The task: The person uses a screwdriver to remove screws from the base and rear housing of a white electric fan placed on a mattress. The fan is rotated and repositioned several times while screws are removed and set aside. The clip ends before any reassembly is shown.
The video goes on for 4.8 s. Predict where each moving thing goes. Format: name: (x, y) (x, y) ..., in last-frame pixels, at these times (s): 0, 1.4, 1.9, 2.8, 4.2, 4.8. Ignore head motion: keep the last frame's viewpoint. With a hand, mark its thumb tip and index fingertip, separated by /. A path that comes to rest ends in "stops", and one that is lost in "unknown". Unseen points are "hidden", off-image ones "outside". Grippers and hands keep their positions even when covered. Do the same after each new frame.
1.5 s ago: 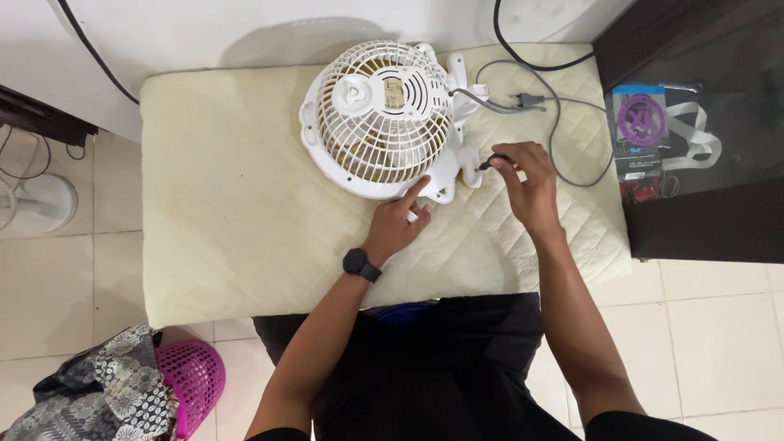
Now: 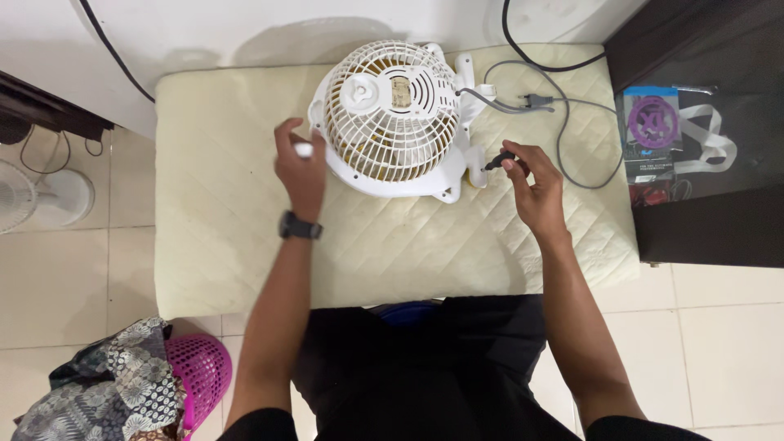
black-handled screwdriver: (497, 160) (504, 160) (474, 181) (469, 185) (462, 181) (461, 183)
left hand: (316, 137)/(298, 123) (300, 115)/(298, 108) stops
right hand: (505, 161)/(507, 143) (506, 157)/(521, 144) (486, 182)/(488, 166) (471, 186)/(476, 171) (476, 185)/(467, 167) (475, 188)/(465, 172)

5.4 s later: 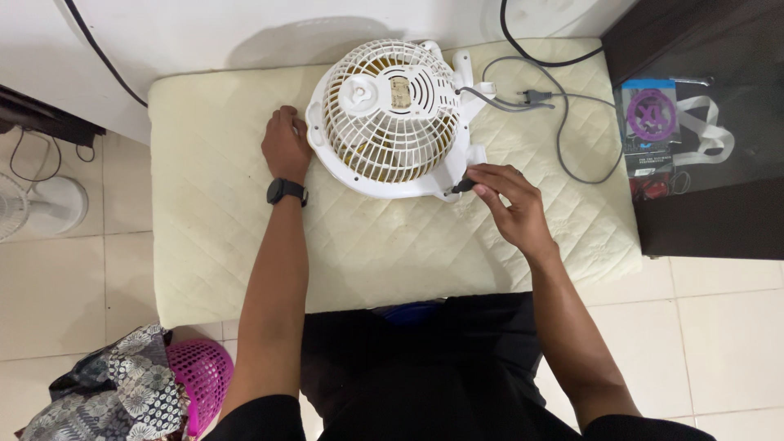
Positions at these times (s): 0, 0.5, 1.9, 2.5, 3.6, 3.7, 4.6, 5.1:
black-handled screwdriver: (466, 184) (465, 184) (465, 182) (513, 164) (503, 170) (504, 170) (507, 170) (502, 161)
right hand: (474, 188)/(470, 173) (473, 191)/(467, 172) (472, 191)/(464, 168) (522, 163)/(526, 150) (495, 176)/(499, 160) (495, 177)/(498, 162) (503, 177)/(509, 161) (503, 165)/(507, 147)

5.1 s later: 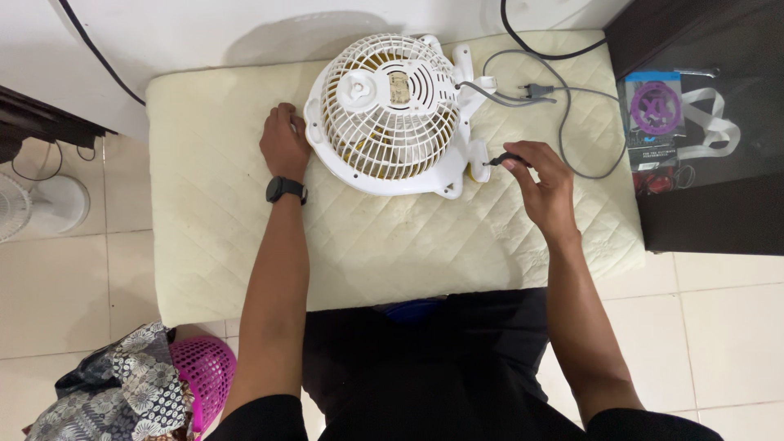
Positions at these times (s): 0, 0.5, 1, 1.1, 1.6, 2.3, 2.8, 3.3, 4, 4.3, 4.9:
black-handled screwdriver: (503, 158) (503, 154) (503, 153) (499, 156) (519, 131) (499, 118) (492, 110) (488, 108) (488, 103) (494, 107) (518, 164)
right hand: (504, 161)/(509, 143) (507, 152)/(508, 137) (505, 152)/(509, 137) (509, 154)/(507, 137) (521, 140)/(529, 120) (503, 126)/(515, 113) (500, 116)/(508, 101) (486, 104)/(495, 93) (501, 99)/(498, 86) (502, 108)/(504, 91) (540, 153)/(538, 150)

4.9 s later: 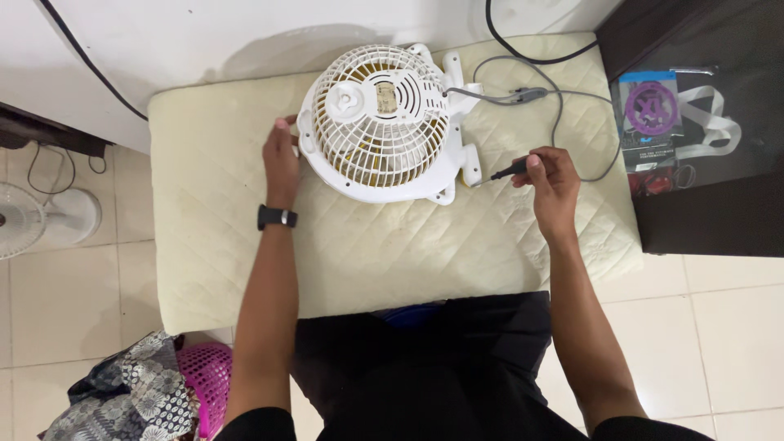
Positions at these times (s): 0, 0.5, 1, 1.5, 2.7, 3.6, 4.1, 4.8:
white electric fan: (380, 124) (399, 134) (405, 144) (406, 148) (407, 148) (398, 144) stops
black-handled screwdriver: (512, 169) (510, 178) (476, 196) (464, 201) (471, 200) (487, 197) (444, 217) (437, 216)
left hand: (284, 122)/(300, 122) (339, 188)/(325, 182) (394, 219)/(377, 218) (397, 221)/(381, 220) (390, 222)/(380, 224) (399, 223)/(386, 206) stops
right hand: (534, 158)/(532, 154) (536, 163)/(530, 157) (486, 198)/(484, 183) (471, 204)/(464, 185) (466, 206)/(480, 194) (500, 200)/(497, 187) (450, 219)/(444, 204) (434, 224)/(440, 203)

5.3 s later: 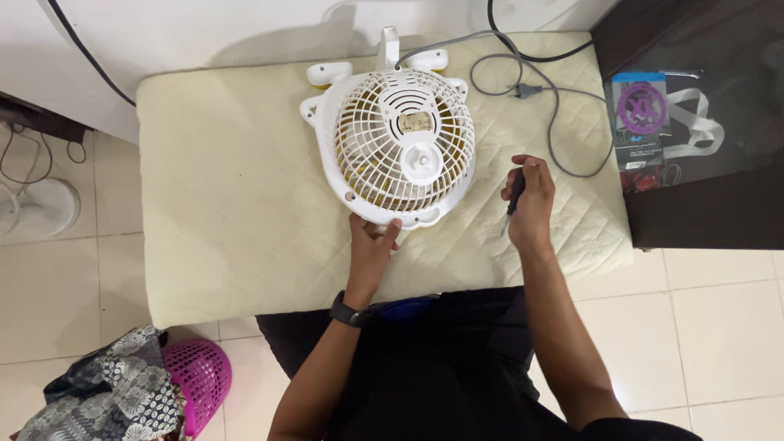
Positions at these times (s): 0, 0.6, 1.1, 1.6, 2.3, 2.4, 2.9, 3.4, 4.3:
white electric fan: (394, 143) (394, 142) (415, 146) (467, 131) (452, 128) (452, 127) stops
black-handled screwdriver: (514, 196) (491, 161) (508, 159) (562, 220) (460, 234) (450, 238) (502, 245) (528, 226) (425, 212)
left hand: (398, 220)/(372, 204) (391, 219)/(362, 203) (387, 220)/(363, 198) (388, 169)/(393, 130) (360, 113)/(359, 111) (364, 140)/(367, 142) (388, 173)/(385, 161) (309, 153)/(295, 139) (403, 220)/(398, 202)
right hand: (530, 160)/(514, 159) (496, 111)/(478, 118) (495, 108)/(492, 122) (541, 175)/(538, 182) (445, 220)/(446, 239) (433, 228)/(436, 240) (491, 240)/(489, 222) (517, 225)/(522, 211) (430, 223)/(427, 201)

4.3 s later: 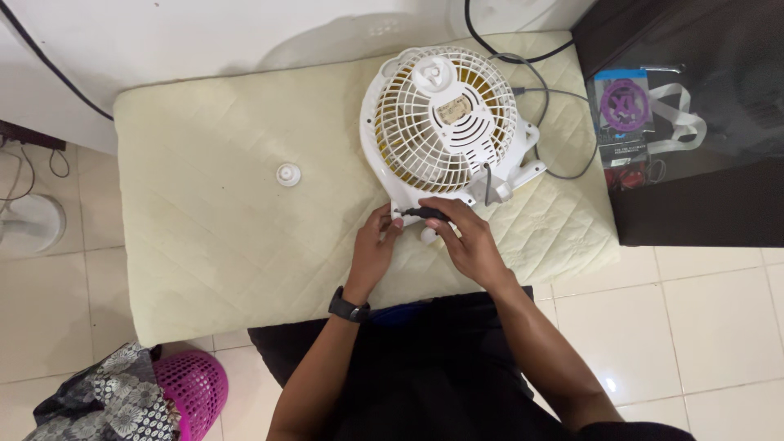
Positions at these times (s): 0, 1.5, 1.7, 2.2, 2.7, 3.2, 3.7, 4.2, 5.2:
black-handled screwdriver: (424, 213) (406, 209) (433, 209) (499, 235) (516, 231) (516, 222) (560, 225) (536, 235) (642, 197)
grey power cord with plug: (548, 99) (548, 99) (548, 99) (548, 99) (544, 147) (545, 151) (556, 144) (552, 157) (568, 157)
left hand: (401, 222)/(395, 204) (402, 223)/(399, 204) (403, 221)/(397, 204) (401, 220)/(396, 202) (401, 215)/(396, 204) (374, 191)/(375, 183) (344, 179)/(346, 172) (352, 183)/(352, 176) (365, 193)/(359, 182)
right hand: (430, 224)/(426, 202) (401, 218)/(400, 196) (430, 216)/(437, 197) (488, 218)/(504, 204) (518, 213)/(523, 207) (510, 204)/(523, 201) (548, 203)/(552, 201) (524, 195)/(523, 210) (690, 148)/(687, 143)

